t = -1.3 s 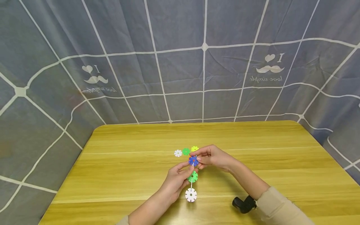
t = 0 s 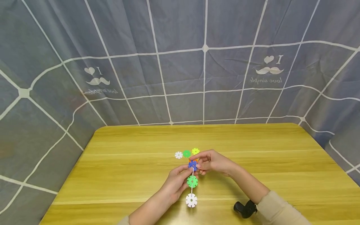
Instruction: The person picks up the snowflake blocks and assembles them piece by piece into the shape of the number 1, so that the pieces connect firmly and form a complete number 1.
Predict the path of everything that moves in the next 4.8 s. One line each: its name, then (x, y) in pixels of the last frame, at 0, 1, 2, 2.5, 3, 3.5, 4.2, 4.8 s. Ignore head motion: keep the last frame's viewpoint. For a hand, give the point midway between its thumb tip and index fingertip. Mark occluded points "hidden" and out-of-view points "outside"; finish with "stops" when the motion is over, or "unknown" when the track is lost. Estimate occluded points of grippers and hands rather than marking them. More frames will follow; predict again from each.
right hand: (191, 164) (196, 159) (192, 163) (192, 164) (192, 160) (193, 156) (191, 157) (190, 159)

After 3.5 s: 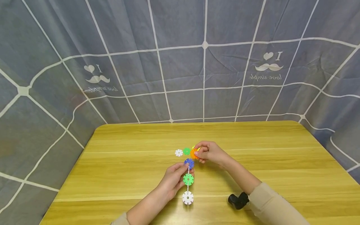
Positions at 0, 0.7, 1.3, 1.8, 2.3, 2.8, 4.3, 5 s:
orange snowflake block: (195, 154) (193, 156) (192, 155) (189, 156) stops

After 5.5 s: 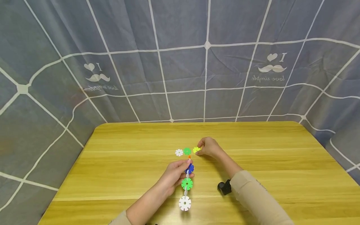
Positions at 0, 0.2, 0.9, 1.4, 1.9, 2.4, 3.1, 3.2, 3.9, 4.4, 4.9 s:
white, green and blue snowflake block chain: (187, 184) (185, 184) (185, 185) (186, 186) (187, 187) (186, 189) (187, 190) (188, 189) (188, 187) (190, 191) (189, 191)
orange snowflake block: (190, 158) (188, 159) (189, 158) (190, 160) (191, 161) (192, 165) (192, 166) (191, 165) (192, 164) (191, 166) (190, 167)
yellow snowflake block: (197, 149) (197, 149) (196, 149) (192, 151) (192, 153) (194, 158) (192, 159) stops
right hand: (196, 152) (196, 151) (194, 149) (190, 150) (190, 150) (190, 156) stops

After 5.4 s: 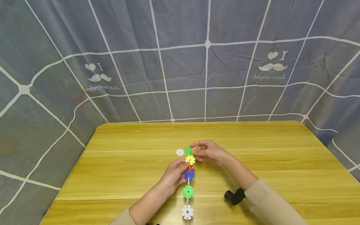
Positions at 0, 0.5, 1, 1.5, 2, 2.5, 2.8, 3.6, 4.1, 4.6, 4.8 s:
green snowflake block: (188, 151) (188, 151) (188, 150) (192, 150) (195, 149) (194, 149) (192, 150) (191, 151) (191, 152) stops

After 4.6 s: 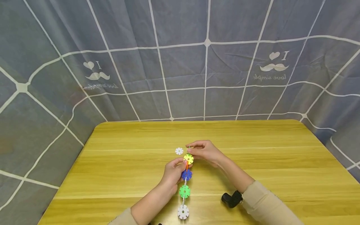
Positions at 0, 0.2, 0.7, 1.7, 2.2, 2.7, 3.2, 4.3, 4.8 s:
left hand: (186, 162) (187, 161) (186, 161) (186, 157) (186, 157) (187, 155) (188, 154) (184, 156) (184, 155)
right hand: (186, 149) (186, 149) (185, 150) (185, 146) (186, 147) (186, 150) (185, 151) (180, 148) (178, 150)

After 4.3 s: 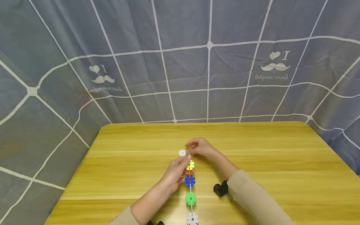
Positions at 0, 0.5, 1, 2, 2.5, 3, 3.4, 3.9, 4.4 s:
white, green and blue snowflake block chain: (191, 199) (190, 198) (187, 197) (184, 200) (184, 201) (186, 200) (187, 198) (190, 194) (190, 188)
orange snowflake block: (190, 173) (189, 172) (187, 171) (186, 174) (186, 175) (188, 173) (189, 172) (190, 168) (188, 163)
yellow snowflake block: (190, 165) (189, 165) (187, 164) (187, 166) (188, 167) (190, 166) (190, 164) (190, 160) (188, 155)
green snowflake block: (189, 156) (189, 155) (187, 156) (186, 157) (188, 158) (189, 158) (190, 157) (190, 153) (188, 148)
white snowflake block: (182, 153) (182, 152) (184, 152) (189, 148) (188, 151) (189, 151) (189, 149) (189, 146) (187, 141)
left hand: (189, 158) (189, 157) (187, 156) (187, 159) (188, 160) (188, 157) (189, 155) (187, 154) (185, 149)
right hand: (184, 150) (182, 152) (184, 153) (187, 146) (186, 149) (186, 149) (186, 148) (188, 144) (194, 143)

